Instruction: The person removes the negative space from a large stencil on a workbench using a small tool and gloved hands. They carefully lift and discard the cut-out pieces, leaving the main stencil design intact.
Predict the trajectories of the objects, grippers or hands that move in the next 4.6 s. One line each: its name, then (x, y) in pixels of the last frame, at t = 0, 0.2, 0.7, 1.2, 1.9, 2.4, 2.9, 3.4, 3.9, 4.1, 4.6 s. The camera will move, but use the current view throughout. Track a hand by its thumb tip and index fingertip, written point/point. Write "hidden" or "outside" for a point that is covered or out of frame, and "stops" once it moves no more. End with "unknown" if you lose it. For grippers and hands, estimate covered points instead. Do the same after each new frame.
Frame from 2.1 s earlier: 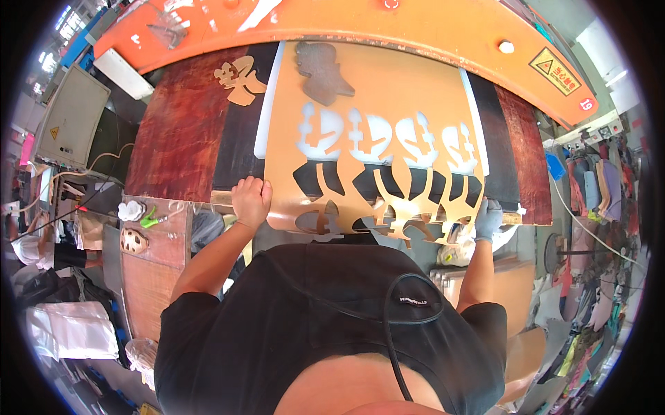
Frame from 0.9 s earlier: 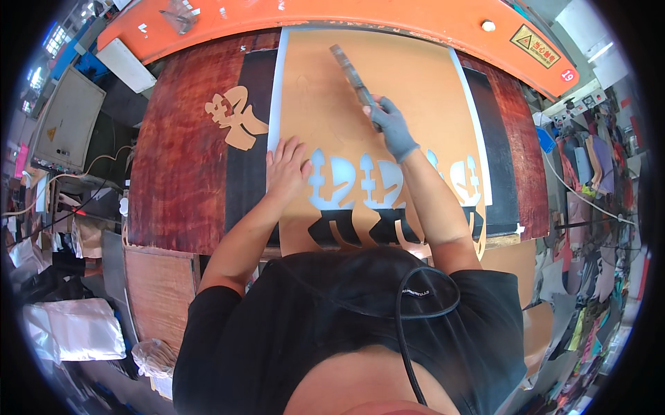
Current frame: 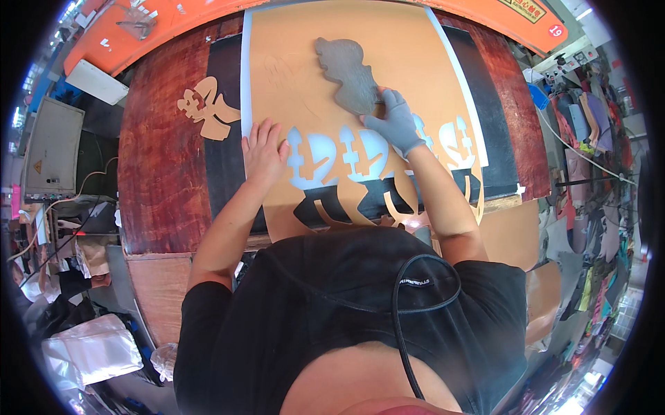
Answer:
gray metal cutting die: (349, 76) (345, 69) (350, 66) (353, 40) stops
left hand: (285, 144)/(277, 126) (319, 138)/(317, 117) (336, 132)/(334, 112) (338, 126)/(338, 106) (340, 109)/(339, 91) (342, 99)/(339, 82) stops
right hand: (363, 119)/(378, 88) (350, 110)/(369, 78) (356, 105)/(371, 76) (405, 76)/(411, 70) (403, 65)/(410, 58) (403, 57)/(411, 51) stops

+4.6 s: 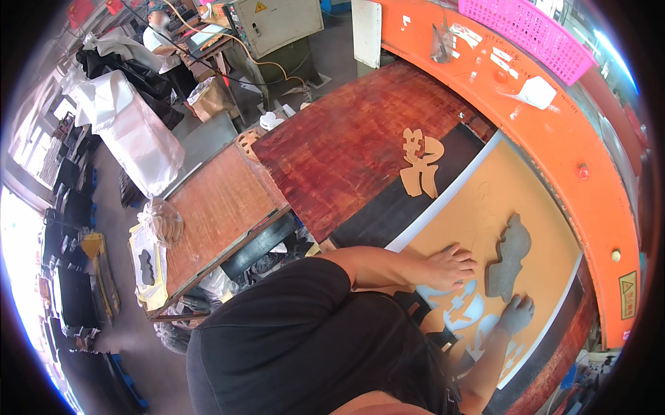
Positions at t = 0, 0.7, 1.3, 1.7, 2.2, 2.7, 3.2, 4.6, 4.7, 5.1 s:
red wooden sliding press table: (347, 150) (347, 150) (347, 150) (347, 150) (347, 150) (347, 150) (347, 150) (347, 150) (347, 150) (390, 135)
left hand: (459, 287)/(472, 275) (459, 287)/(472, 276) (459, 288)/(472, 276) (459, 287)/(472, 275) (461, 286)/(474, 274) (463, 284)/(474, 273) (465, 283)/(476, 272) (472, 271)/(486, 259) (461, 264)/(477, 252) (390, 250)/(386, 246)
right hand: (519, 298)/(528, 298) (519, 298)/(528, 299) (519, 298)/(528, 299) (519, 298)/(528, 299) (521, 297)/(530, 298) (522, 295)/(531, 297) (523, 294)/(532, 295) (532, 370)/(534, 369) (516, 389)/(519, 391) (497, 403)/(496, 405)

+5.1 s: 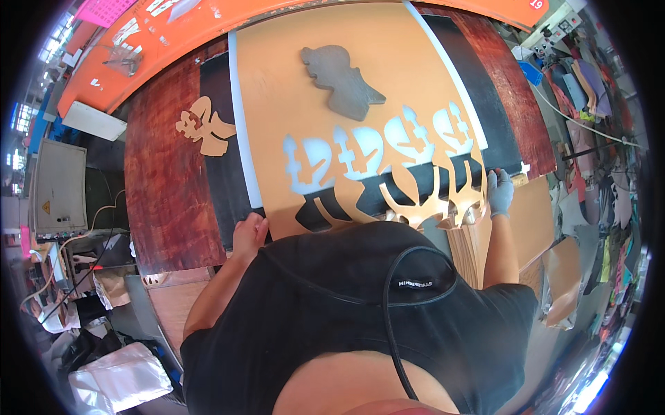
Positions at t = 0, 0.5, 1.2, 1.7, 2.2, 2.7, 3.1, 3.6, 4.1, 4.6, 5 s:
gray metal cutting die: (341, 82) (341, 82) (341, 82) (341, 82) (341, 82) (341, 82) (341, 82) (387, 153) (422, 148) (457, 146) (464, 159)
red wooden sliding press table: (168, 176) (173, 193) (179, 242) (187, 222) (191, 231) (220, 289) (234, 333) (239, 325) stops
left hand: (265, 224)/(259, 226) (264, 221)/(261, 231) (261, 200)/(259, 209) (282, 171)/(278, 178) (282, 184)/(278, 189) (315, 279)/(311, 288) (331, 329)/(329, 333) (419, 266)/(411, 251) stops
right hand: (491, 173)/(493, 172) (487, 161)/(488, 163) (528, 113)/(522, 119) (498, 125)/(500, 129) (496, 141)/(495, 144) (531, 211)/(530, 215) (538, 242)/(536, 241) (428, 261)/(445, 221) (483, 242)/(472, 219) (484, 229)/(498, 197) (496, 232)/(511, 202)

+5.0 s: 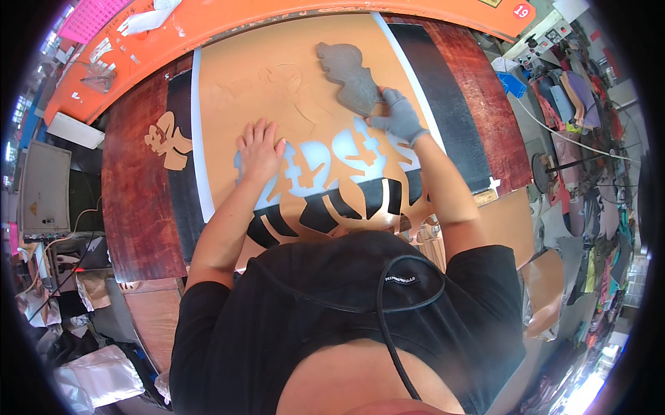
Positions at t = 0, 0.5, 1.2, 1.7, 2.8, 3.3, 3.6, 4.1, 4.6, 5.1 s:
gray metal cutting die: (350, 78) (345, 75) (350, 72) (347, 68) (351, 47) stops
right hand: (369, 115)/(380, 85) (354, 113)/(369, 84) (357, 112)/(368, 83) (352, 109)/(364, 81) unknown

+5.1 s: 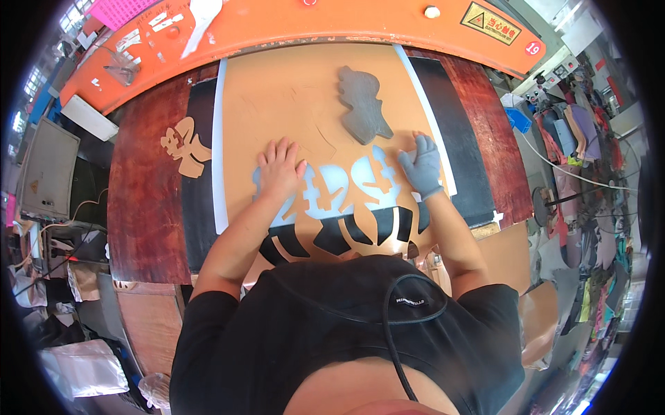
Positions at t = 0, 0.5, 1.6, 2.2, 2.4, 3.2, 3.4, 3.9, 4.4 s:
red wooden sliding press table: (146, 187) (146, 187) (162, 220) (168, 282) (151, 259) (153, 268) (157, 256) (170, 306) (193, 357)
left hand: (301, 163)/(293, 145) (303, 164)/(295, 145) (257, 224)/(250, 207) (230, 242)/(229, 253) (229, 237)/(229, 245) (238, 223)/(236, 229) (244, 216)/(241, 224) (265, 294)/(262, 297) (287, 354)/(285, 356)
right hand: (398, 155)/(413, 136) (355, 138)/(374, 114) (457, 218)/(459, 221) (463, 201)/(460, 203) (500, 178)/(490, 178) (448, 198)/(449, 199) (447, 188)/(446, 190) (458, 249)/(456, 246) (460, 301)/(462, 301)

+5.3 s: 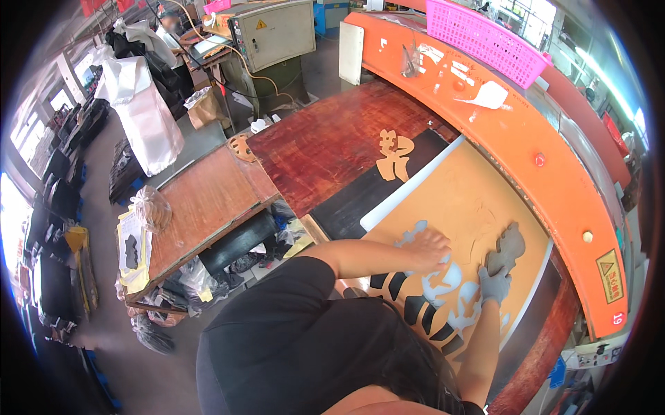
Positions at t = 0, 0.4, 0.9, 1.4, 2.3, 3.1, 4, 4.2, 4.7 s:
gray metal cutting die: (505, 250) (507, 247) (564, 287) (552, 348) stops
large tan sheet with cut-outs: (462, 247) (462, 247) (462, 247) (462, 247) (492, 283) (500, 304) (504, 287) stops
left hand: (440, 269)/(446, 254) (448, 281)/(460, 264) (478, 293)/(490, 277) (479, 290)/(491, 274) (478, 294)/(489, 278) (428, 297)/(440, 276) (468, 305)/(474, 295) (464, 306)/(465, 301) (432, 271)/(432, 278)
right hand: (483, 270)/(508, 268) (485, 265)/(510, 261) (564, 299)/(560, 297) (529, 362)/(544, 361) (492, 365)/(509, 360) (484, 392)/(495, 387) (501, 326)/(515, 319) (483, 302)/(500, 289) (477, 302)/(494, 288)

